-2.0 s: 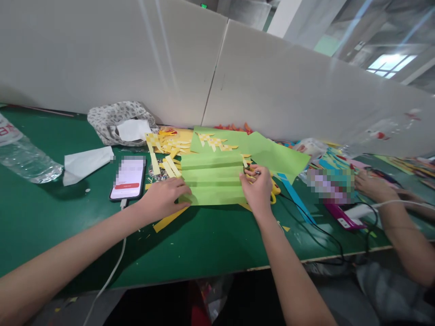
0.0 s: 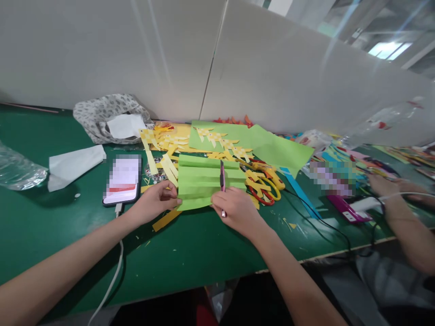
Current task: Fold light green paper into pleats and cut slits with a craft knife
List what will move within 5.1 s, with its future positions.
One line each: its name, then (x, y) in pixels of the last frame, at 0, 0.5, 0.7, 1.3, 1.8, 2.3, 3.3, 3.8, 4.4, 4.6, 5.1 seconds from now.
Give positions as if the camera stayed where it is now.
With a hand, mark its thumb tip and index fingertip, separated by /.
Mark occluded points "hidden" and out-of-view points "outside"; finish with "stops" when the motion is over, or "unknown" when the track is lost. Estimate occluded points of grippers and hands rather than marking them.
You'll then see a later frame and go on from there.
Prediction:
purple craft knife: (223, 187) (228, 189) (239, 187) (243, 188) (232, 195) (247, 193) (252, 197) stops
left hand: (181, 201)/(173, 197) (181, 200)/(169, 197) (182, 199)/(169, 196) (180, 205)/(170, 206) (179, 205)/(169, 206) (184, 208)/(182, 209) (181, 205)/(175, 206) (182, 205)/(171, 206) stops
right hand: (215, 202)/(215, 210) (230, 203)/(226, 211) (236, 203)/(229, 208) (234, 208)/(231, 211) (222, 211)/(222, 218) (229, 214)/(235, 215) (211, 204)/(220, 208) (211, 205)/(227, 208) (248, 199)/(253, 201) (221, 209)/(215, 205) (213, 226)/(202, 216)

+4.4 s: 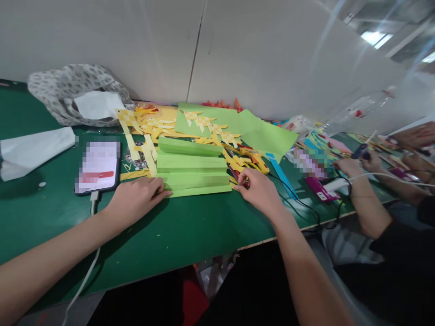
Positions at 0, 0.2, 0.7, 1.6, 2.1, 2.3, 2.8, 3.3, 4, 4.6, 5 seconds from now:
pleated light green paper sheet: (192, 168) (192, 167) (193, 167) (193, 167) (198, 170) (200, 175) (199, 178) (198, 177) stops
purple craft knife: (235, 175) (235, 175) (235, 175) (235, 175) (235, 175) (235, 175) hidden hidden (257, 165) (248, 174) (219, 167)
left hand: (168, 191)/(155, 193) (168, 191)/(156, 192) (168, 191)/(156, 192) (169, 192)/(156, 193) (162, 183)/(149, 188) (167, 192)/(152, 186) (168, 197)/(154, 194) (168, 199)/(156, 192) (168, 195)/(153, 191) (168, 193)/(156, 190) (162, 199)/(158, 190)
right hand: (234, 183)/(240, 184) (207, 193)/(202, 190) (200, 209)/(188, 201) (217, 198)/(216, 188) (212, 194)/(206, 195) (212, 198)/(205, 200) (241, 178)/(236, 172) (240, 180)/(238, 178) (253, 164)/(255, 157) (251, 164)/(257, 149) (213, 192)/(206, 178)

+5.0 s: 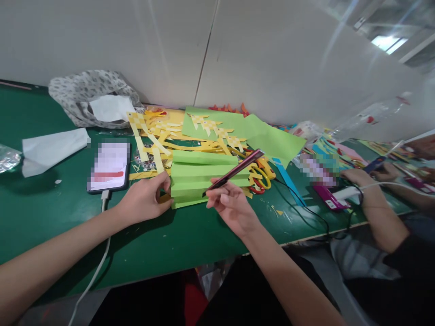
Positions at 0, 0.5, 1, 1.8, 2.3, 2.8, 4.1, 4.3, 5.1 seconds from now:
purple craft knife: (233, 173) (210, 188) (206, 191) (209, 195) (204, 199) (203, 198) (205, 198) (202, 199) (206, 198)
right hand: (220, 196)/(213, 181) (192, 188)/(191, 189) (185, 193)/(192, 196) (187, 198)/(193, 199) (187, 199)/(196, 201) (186, 198)/(194, 201) (188, 197)/(197, 201) (185, 200)/(193, 202) (189, 198)/(198, 201)

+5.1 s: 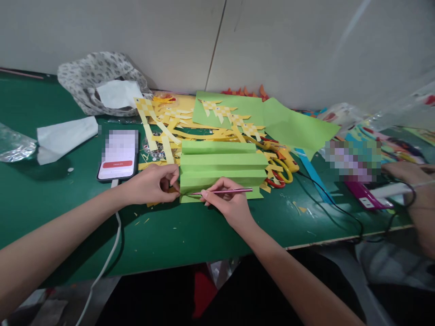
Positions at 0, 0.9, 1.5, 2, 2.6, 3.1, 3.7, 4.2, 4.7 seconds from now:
purple craft knife: (220, 192) (244, 192) (230, 192) (218, 191) (239, 189) (248, 189) (260, 200) (237, 196) (226, 188)
left hand: (175, 194)/(169, 185) (174, 194)/(168, 185) (175, 194)/(167, 184) (175, 194)/(167, 184) (174, 195)/(166, 184) (175, 195)/(166, 185) (181, 180)/(163, 174) (181, 185)/(166, 181) (179, 192)/(169, 185)
right hand: (201, 191)/(211, 194) (224, 192)/(232, 193) (210, 193)/(216, 194) (199, 192)/(207, 194) (220, 191)/(227, 192) (228, 191)/(236, 191) (235, 191)/(241, 190) (214, 196)/(219, 197) (206, 188)/(211, 190)

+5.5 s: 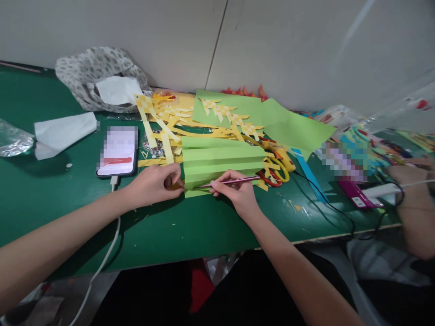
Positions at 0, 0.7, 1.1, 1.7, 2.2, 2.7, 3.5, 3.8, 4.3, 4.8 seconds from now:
purple craft knife: (229, 182) (239, 180) (243, 182) (237, 183) (234, 183) (238, 183) (252, 183) (249, 183) (237, 182) (240, 181)
left hand: (179, 188)/(169, 182) (177, 188)/(168, 183) (177, 182)/(158, 176) (187, 204)/(195, 194) stops
right hand: (210, 182)/(217, 185) (219, 181)/(226, 183) (224, 179)/(230, 183) (217, 179)/(223, 183) (216, 180)/(222, 184) (221, 180)/(227, 184) (234, 182)/(239, 184) (230, 181)/(235, 183) (220, 181)/(226, 183) (224, 180)/(229, 183)

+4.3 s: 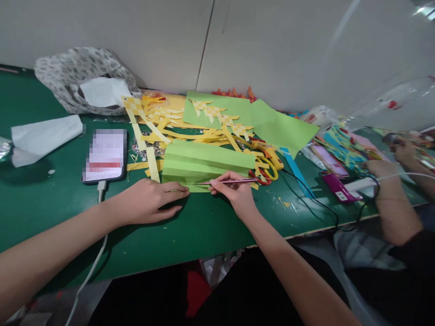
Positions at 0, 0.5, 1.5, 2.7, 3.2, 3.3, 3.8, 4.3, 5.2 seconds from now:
pleated light green paper sheet: (207, 166) (207, 166) (207, 166) (206, 166) (207, 167) (207, 167) (205, 166) (203, 177) (182, 167)
purple craft knife: (227, 182) (229, 182) (241, 183) (261, 183) (269, 184) (271, 184) (298, 184) (258, 193) (282, 174)
left hand: (179, 206)/(191, 196) (178, 206)/(190, 195) (178, 206)/(190, 195) (177, 206)/(189, 195) (177, 206)/(189, 195) (177, 206)/(189, 195) (177, 204)/(187, 194) (179, 195)/(184, 190) (179, 169)/(184, 174)
right hand: (210, 182)/(216, 183) (214, 181)/(220, 183) (224, 182)/(230, 184) (243, 182)/(247, 184) (250, 182)/(253, 184) (252, 182)/(256, 184) (273, 174)/(278, 180) (229, 190)/(234, 181) (266, 157)/(280, 159)

